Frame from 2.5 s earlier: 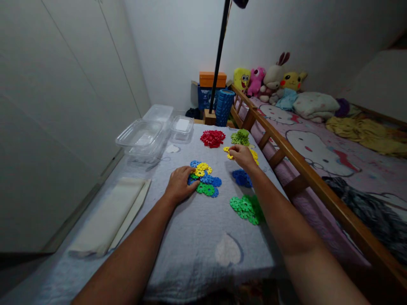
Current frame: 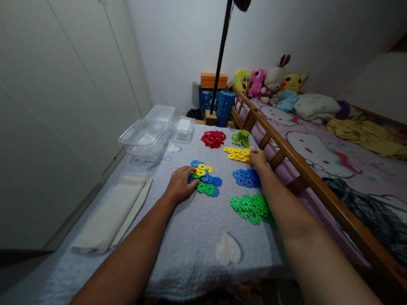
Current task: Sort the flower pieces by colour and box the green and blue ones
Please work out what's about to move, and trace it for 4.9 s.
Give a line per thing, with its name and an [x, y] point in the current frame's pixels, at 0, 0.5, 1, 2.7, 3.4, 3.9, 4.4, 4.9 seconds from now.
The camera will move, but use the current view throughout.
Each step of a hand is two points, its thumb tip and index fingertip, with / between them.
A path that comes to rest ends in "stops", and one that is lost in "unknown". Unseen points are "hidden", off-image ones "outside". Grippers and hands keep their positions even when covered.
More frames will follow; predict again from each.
blue flower piece: [218, 181] [218, 181] [218, 181] [218, 181] [218, 179] [221, 181] [248, 171] hidden
right hand: [250, 154]/[248, 154] [224, 163]/[221, 162] [202, 168]/[200, 162] unknown

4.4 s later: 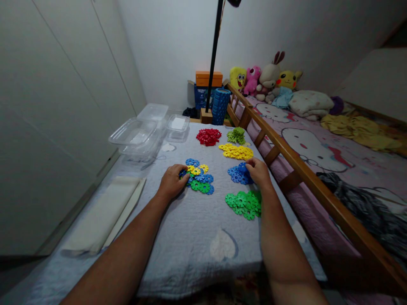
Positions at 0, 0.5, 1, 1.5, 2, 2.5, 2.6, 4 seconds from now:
blue flower piece: [209, 178] [209, 178] [209, 177] [207, 177] [211, 179] [227, 172] [235, 168] hidden
right hand: [247, 165]/[245, 164] [245, 167]/[242, 166] [212, 181]/[209, 176] [206, 183]/[205, 177] [207, 183]/[209, 177] [229, 169]/[223, 169] [238, 166]/[233, 165] [208, 192]/[206, 185]

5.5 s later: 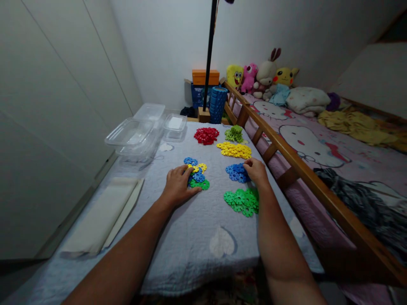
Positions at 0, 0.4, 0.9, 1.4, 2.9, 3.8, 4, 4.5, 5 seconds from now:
green flower piece: [205, 185] [205, 185] [203, 183] [219, 178] hidden hidden hidden hidden hidden
blue flower piece: [199, 178] [199, 178] [199, 178] [199, 178] [199, 178] [199, 179] [199, 180] [245, 162] [255, 169]
left hand: [199, 188]/[195, 170] [200, 185]/[195, 169] [192, 176]/[189, 167] [191, 176]/[188, 168] [189, 176]/[187, 169] [187, 175]/[187, 169] [188, 175]/[188, 169] [194, 185]/[190, 170] [194, 185]/[191, 170]
right hand: [245, 165]/[244, 166] [228, 168]/[226, 166] [205, 186]/[206, 181] [223, 176]/[222, 176] [211, 183]/[205, 181] [200, 185]/[199, 182] [200, 184]/[199, 182] [246, 161]/[244, 161] [257, 167]/[255, 165]

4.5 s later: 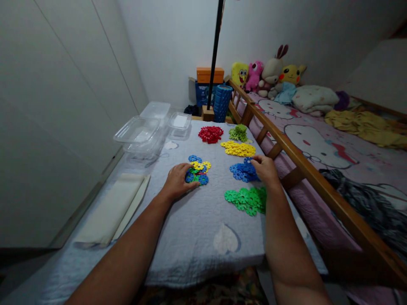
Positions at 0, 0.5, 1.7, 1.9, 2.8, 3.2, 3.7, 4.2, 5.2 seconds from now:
blue flower piece: [249, 161] [259, 168] hidden hidden hidden hidden hidden hidden hidden
blue flower piece: [203, 180] [203, 180] [204, 179] [204, 179] [254, 167] [255, 169] hidden hidden hidden
red flower piece: hidden hidden hidden hidden [206, 175] [206, 175] [206, 175] [205, 173] [212, 151]
left hand: [198, 182]/[195, 168] [198, 183]/[195, 168] [197, 184]/[195, 168] [198, 183]/[195, 167] [197, 183]/[194, 168] [197, 183]/[194, 168] [195, 183]/[191, 167] [192, 183]/[185, 167] [193, 174]/[190, 166]
right hand: [250, 161]/[248, 160] [261, 166]/[259, 165] [204, 184]/[200, 175] [204, 184]/[200, 176] [251, 168]/[251, 163] [255, 169]/[255, 165] [216, 175]/[212, 172] [205, 177]/[203, 176] [217, 154]/[214, 155]

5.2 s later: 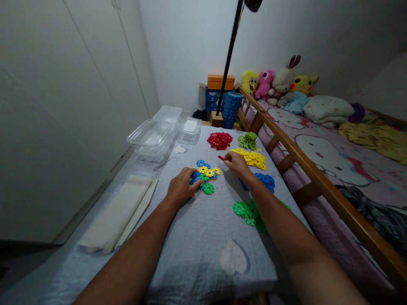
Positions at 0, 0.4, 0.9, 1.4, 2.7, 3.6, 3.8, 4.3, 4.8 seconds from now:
red flower piece: [221, 158] [216, 151] [218, 150] hidden hidden hidden hidden hidden hidden
yellow flower piece: [216, 171] [216, 171] [216, 171] [216, 170] [227, 168] [250, 154] hidden hidden hidden
yellow flower piece: [210, 173] [210, 173] [210, 173] [210, 173] [210, 173] [210, 173] [210, 173] [213, 172] [223, 168]
left hand: [201, 180]/[198, 172] [200, 180]/[199, 173] [199, 180]/[199, 174] [200, 183]/[199, 173] [200, 192]/[199, 174] stops
right hand: [226, 162]/[223, 162] [221, 154]/[218, 154] [220, 153]/[216, 153] [219, 162]/[214, 159] [231, 166]/[230, 166] [251, 154]/[248, 152] [241, 155]/[237, 155] [212, 176]/[212, 174] [224, 167]/[222, 165]

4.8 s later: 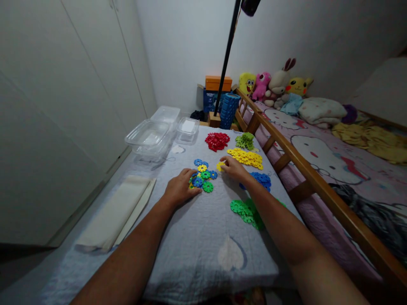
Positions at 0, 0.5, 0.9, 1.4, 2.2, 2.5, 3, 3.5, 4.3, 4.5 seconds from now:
yellow flower piece: [221, 167] [254, 156] [255, 154] hidden hidden hidden hidden hidden hidden hidden
blue flower piece: [213, 175] [213, 175] [213, 175] [213, 175] [214, 175] [214, 175] [215, 176] [215, 178] [253, 179] [255, 179]
right hand: [222, 166]/[220, 164] [255, 154]/[252, 152] [258, 154]/[254, 152] [251, 156]/[247, 155] [200, 170]/[195, 168] [214, 174]/[208, 170] [214, 181]/[211, 171] [215, 180]/[212, 178] [253, 176]/[252, 176] [255, 177]/[253, 177]

